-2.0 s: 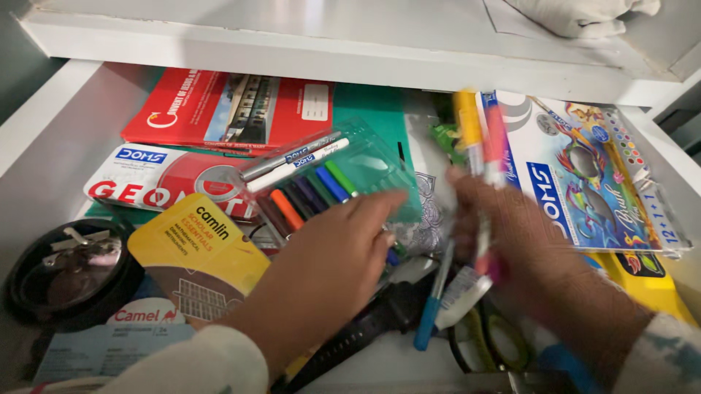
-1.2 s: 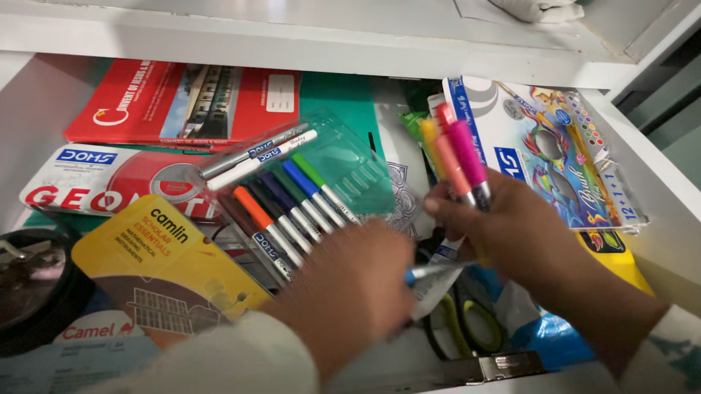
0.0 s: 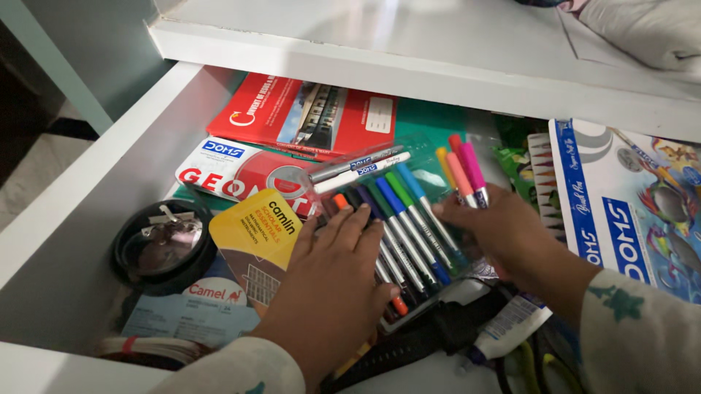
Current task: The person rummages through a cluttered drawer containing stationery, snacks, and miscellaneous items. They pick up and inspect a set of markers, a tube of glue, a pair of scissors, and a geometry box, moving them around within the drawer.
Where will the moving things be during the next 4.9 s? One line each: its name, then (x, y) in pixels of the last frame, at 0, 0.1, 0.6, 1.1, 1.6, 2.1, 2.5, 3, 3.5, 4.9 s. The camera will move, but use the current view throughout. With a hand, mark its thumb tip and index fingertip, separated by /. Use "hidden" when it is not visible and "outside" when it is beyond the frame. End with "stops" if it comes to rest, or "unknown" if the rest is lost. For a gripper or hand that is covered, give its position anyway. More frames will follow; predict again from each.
yellow marker: (453, 186) (451, 182) (448, 183) (452, 187) (460, 222) (466, 221) (466, 223) (471, 225) (458, 219) (446, 216)
peach marker: (470, 199) (468, 196) (465, 196) (466, 200) (476, 224) (483, 220) (479, 223) (484, 223) (475, 228) (486, 232)
red marker: (471, 181) (471, 178) (459, 174) (464, 181) (471, 208) (477, 207) (475, 207) (479, 209) (474, 208) (486, 206)
magenta marker: (480, 189) (479, 185) (471, 178) (473, 187) (484, 211) (490, 208) (486, 211) (490, 211) (487, 218) (494, 217)
right hand: (434, 209)/(444, 211) (435, 207)/(441, 206) (429, 206)/(437, 204) (432, 212)/(449, 214) (446, 242)/(462, 246) (453, 243)/(469, 247) (451, 243)/(463, 245) (452, 236)/(471, 247) (442, 242)/(463, 249) (446, 212)/(453, 215)

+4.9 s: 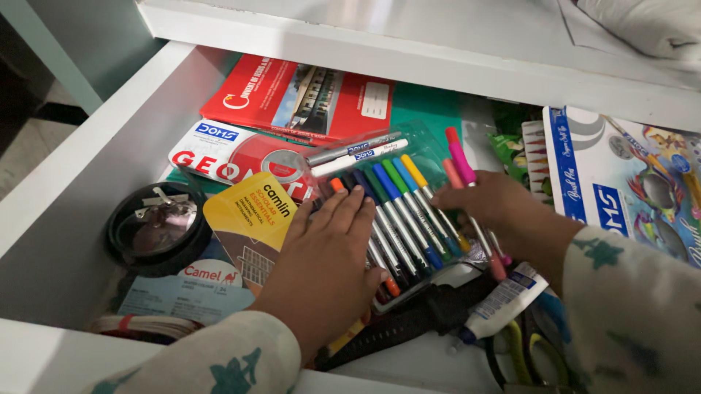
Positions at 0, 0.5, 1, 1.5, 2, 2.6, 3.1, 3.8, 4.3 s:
peach marker: (473, 219) (490, 208) (456, 201) (448, 198) stops
red marker: (474, 194) (500, 192) (461, 176) (454, 168) (491, 160) (456, 190) stops
magenta marker: (482, 205) (510, 204) (488, 193) (478, 179) (509, 188) (500, 192) (502, 197) (489, 192) (457, 186)
right hand: (435, 199)/(442, 202) (486, 172)/(472, 179) (441, 188)/(448, 185) (437, 183)/(446, 182) (478, 146)/(470, 167) (459, 183)/(462, 187) (458, 187)/(462, 196) (478, 190)/(479, 203) (461, 189)/(471, 178)

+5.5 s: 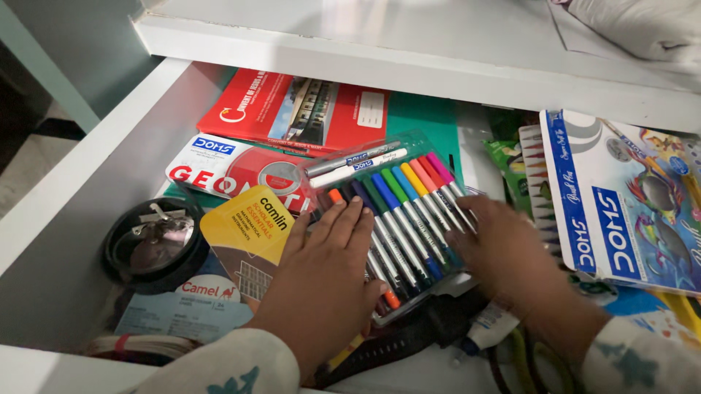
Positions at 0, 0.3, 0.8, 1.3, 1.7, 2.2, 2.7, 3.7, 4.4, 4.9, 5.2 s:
clear plastic marker tray: (392, 221) (394, 220) (398, 227) (387, 227) (407, 248) (407, 248) (407, 248) (435, 234) (524, 254) (510, 248) (511, 244)
DOMS brush pen cardboard box: (624, 197) (624, 197) (624, 197) (624, 197) (624, 197) (516, 195) (284, 186) (290, 150) (318, 148) (342, 144) (328, 156)
light blue marker: (425, 213) (425, 213) (425, 213) (425, 213) (425, 213) (425, 213) (425, 213) (452, 193) (538, 211) (513, 198) (509, 198)
yellow marker: (435, 210) (435, 210) (435, 210) (435, 210) (435, 210) (435, 210) (435, 210) (462, 182) (541, 200) (513, 187) (510, 188)
peach marker: (444, 206) (444, 206) (444, 206) (444, 206) (444, 206) (444, 206) (444, 206) (470, 173) (547, 194) (517, 179) (515, 179)
red marker: (452, 199) (452, 199) (452, 199) (452, 199) (452, 199) (452, 199) (452, 199) (476, 166) (553, 185) (521, 174) (521, 173)
magenta marker: (458, 192) (461, 196) (461, 196) (461, 196) (461, 196) (461, 196) (461, 196) (483, 160) (557, 176) (524, 166) (525, 166)
left hand: (380, 288)/(369, 211) (380, 286)/(369, 209) (368, 257)/(348, 191) (306, 248)/(288, 196) (362, 258)/(354, 204) (354, 146)/(352, 155) (217, 218)/(225, 183) (248, 200)/(250, 186) (319, 163)/(313, 163) (373, 159)/(364, 162) (394, 167)/(383, 167)
right hand: (450, 237)/(463, 209) (428, 265)/(423, 234) (432, 230)/(471, 194) (437, 230)/(473, 198) (532, 226)/(589, 156) (510, 226)/(479, 176) (437, 237)/(473, 192) (499, 195)/(470, 188) (591, 213)/(559, 213) (559, 204)/(527, 206) (558, 202)/(524, 198)

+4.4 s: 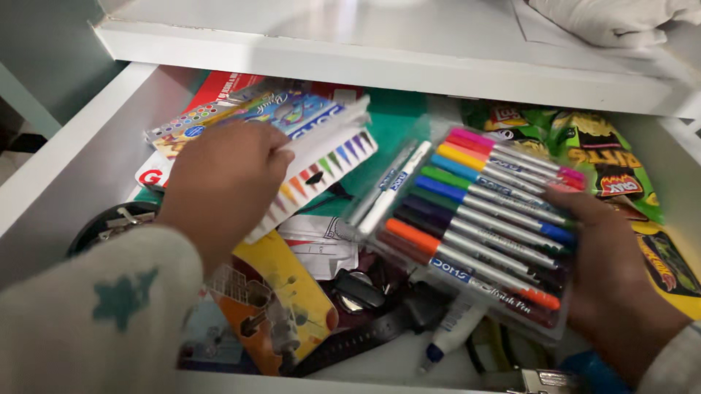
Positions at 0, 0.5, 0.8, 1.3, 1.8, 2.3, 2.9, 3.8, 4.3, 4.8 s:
clear plastic marker tray: (466, 224) (445, 216) (443, 211) (437, 207) (432, 231) (435, 205) (435, 211) (427, 211) (422, 206) (410, 205)
DOMS brush pen cardboard box: (268, 137) (283, 130) (270, 142) (271, 139) (260, 138) (269, 141) (279, 141) (296, 136) stops
light blue marker: (498, 192) (477, 179) (472, 179) (463, 172) (451, 184) (458, 170) (456, 178) (455, 180) (448, 172) (438, 170)
yellow marker: (504, 182) (476, 170) (473, 171) (465, 163) (442, 170) (460, 160) (456, 165) (455, 171) (450, 163) (440, 162)
peach marker: (509, 175) (480, 163) (477, 163) (473, 155) (446, 160) (465, 151) (462, 157) (461, 165) (455, 157) (445, 156)
red marker: (514, 166) (482, 157) (482, 156) (478, 147) (448, 149) (469, 143) (465, 149) (465, 158) (459, 152) (450, 151)
magenta marker: (517, 158) (485, 150) (485, 150) (482, 140) (449, 138) (471, 136) (467, 142) (468, 152) (463, 145) (454, 146)
left hand: (285, 157)/(281, 158) (336, 149)/(329, 154) (357, 157)/(348, 158) (348, 140)/(336, 140) (344, 136)/(336, 134) (347, 153)/(344, 158) (351, 171)/(343, 170) (303, 182)/(293, 184) (296, 162)/(292, 182) (297, 165)/(295, 186)
right hand: (548, 190)/(521, 193) (517, 183)/(490, 188) (515, 181)/(487, 181) (512, 174)/(486, 173) (501, 175)/(472, 183) (508, 166)/(486, 172) (504, 167)/(487, 173) (496, 178)/(475, 183) (493, 172)/(473, 179) (483, 173)/(460, 181)

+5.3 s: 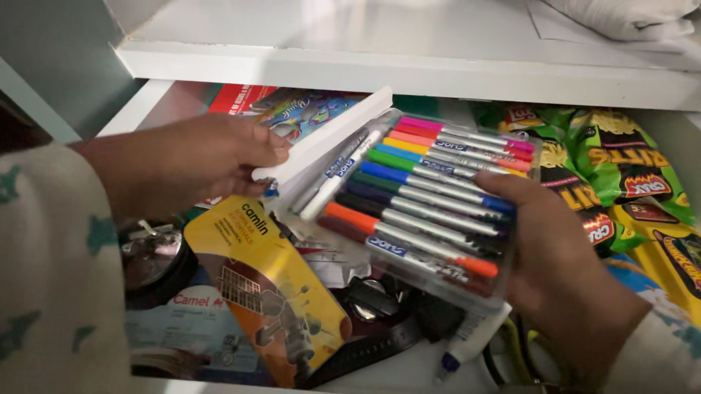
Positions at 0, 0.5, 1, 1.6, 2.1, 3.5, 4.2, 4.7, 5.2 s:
clear plastic marker tray: (418, 199) (404, 200) (408, 205) (458, 221) (471, 190) (469, 232) (478, 223) (445, 211) (456, 199)
DOMS brush pen cardboard box: (301, 126) (289, 124) (298, 135) (286, 139) (291, 139) (291, 139) (292, 125) (347, 129) (358, 132)
light blue marker: (444, 170) (440, 169) (434, 172) (470, 177) (508, 167) (442, 219) (450, 204) (431, 185) (439, 185)
yellow marker: (450, 161) (445, 159) (441, 162) (470, 169) (517, 160) (451, 235) (450, 219) (427, 200) (433, 197)
peach marker: (457, 154) (452, 150) (447, 155) (474, 162) (527, 157) (461, 256) (447, 233) (420, 215) (427, 211)
red marker: (462, 146) (457, 141) (453, 147) (476, 155) (532, 152) (476, 278) (445, 249) (413, 227) (422, 223)
magenta marker: (467, 135) (460, 132) (457, 139) (476, 148) (537, 147) (493, 302) (444, 267) (406, 244) (415, 238)
left hand: (286, 145)/(286, 171) (275, 149)/(279, 176) (305, 169)/(293, 192) (306, 175)/(298, 175) (387, 182)/(352, 189) (377, 120)/(380, 148) (325, 155)/(319, 145) (359, 160)/(345, 143) (376, 174)/(356, 163)
right hand: (481, 174)/(454, 176) (478, 172)/(461, 170) (471, 174)/(455, 177) (520, 177)/(508, 198) (562, 191)/(524, 189) (543, 146)/(529, 190) (563, 195)/(524, 206) (541, 185)/(513, 184) (534, 173)/(519, 178)

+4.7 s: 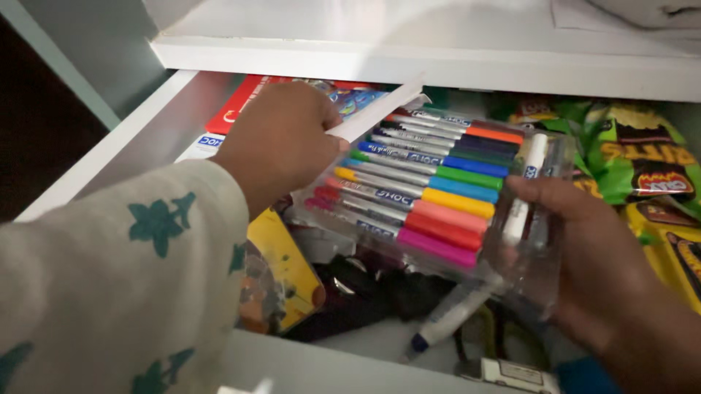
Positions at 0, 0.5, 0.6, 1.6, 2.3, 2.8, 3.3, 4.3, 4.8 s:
clear plastic marker tray: (433, 202) (443, 190) (450, 182) (416, 186) (438, 188) (420, 187) (417, 188) (401, 223) (407, 217)
DOMS brush pen cardboard box: (329, 115) (340, 118) (338, 110) (313, 106) (307, 100) (306, 97) (288, 104) (271, 130) (284, 130)
light blue marker: (422, 176) (427, 176) (437, 167) (411, 170) (416, 162) (386, 168) (384, 169) (391, 217) (400, 217)
yellow marker: (416, 190) (420, 187) (430, 179) (404, 180) (409, 172) (373, 176) (372, 179) (383, 226) (391, 225)
peach marker: (409, 205) (413, 200) (422, 192) (398, 191) (399, 180) (364, 187) (361, 189) (375, 234) (382, 235)
red marker: (401, 216) (407, 212) (416, 203) (391, 202) (391, 190) (354, 197) (353, 199) (366, 244) (374, 245)
magenta marker: (392, 231) (399, 225) (409, 218) (383, 215) (379, 200) (343, 209) (340, 212) (358, 256) (365, 256)
left hand: (345, 145)/(336, 130) (361, 160)/(347, 150) (360, 157)/(347, 151) (340, 139)/(329, 160) (330, 129)/(326, 136) (337, 133)/(337, 138) (335, 133)/(333, 129) (337, 188)/(342, 168) (369, 143)/(373, 135)
right hand: (527, 181)/(506, 180) (520, 169)/(509, 174) (521, 168)/(513, 176) (501, 180)/(480, 184) (486, 190)/(475, 205) (440, 199)/(430, 194) (435, 197)/(419, 208) (396, 167)/(424, 137) (400, 171)/(417, 136)

